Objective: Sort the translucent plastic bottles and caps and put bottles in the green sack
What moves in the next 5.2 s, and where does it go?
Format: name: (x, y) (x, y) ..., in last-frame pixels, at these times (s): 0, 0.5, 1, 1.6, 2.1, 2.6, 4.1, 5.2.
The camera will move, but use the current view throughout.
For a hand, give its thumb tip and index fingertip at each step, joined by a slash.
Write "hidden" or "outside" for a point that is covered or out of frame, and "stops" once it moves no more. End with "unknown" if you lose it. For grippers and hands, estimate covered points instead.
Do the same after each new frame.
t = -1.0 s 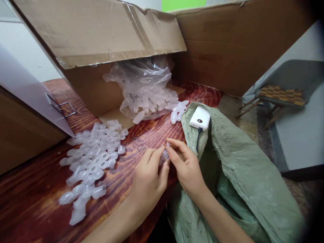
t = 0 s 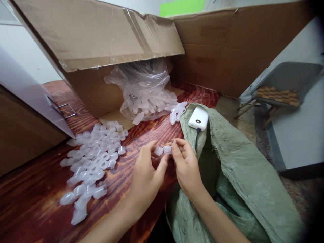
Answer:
small translucent plastic bottle with flip cap: (165, 150) (165, 145) (164, 151) (161, 154) (160, 155) (159, 154) (166, 163) (175, 165)
left hand: (163, 156)/(158, 142) (162, 153)/(161, 143) (161, 151)/(163, 152) (155, 145)/(158, 159) (155, 152)/(163, 152) (148, 154)/(153, 154) (174, 166)/(174, 161) (176, 169)/(176, 169)
right hand: (173, 144)/(172, 142) (168, 145)/(170, 136) (169, 149)/(161, 139) (167, 154)/(158, 145) (163, 150)/(161, 142) (164, 147)/(163, 141) (132, 138)/(128, 138) (180, 172)/(171, 161)

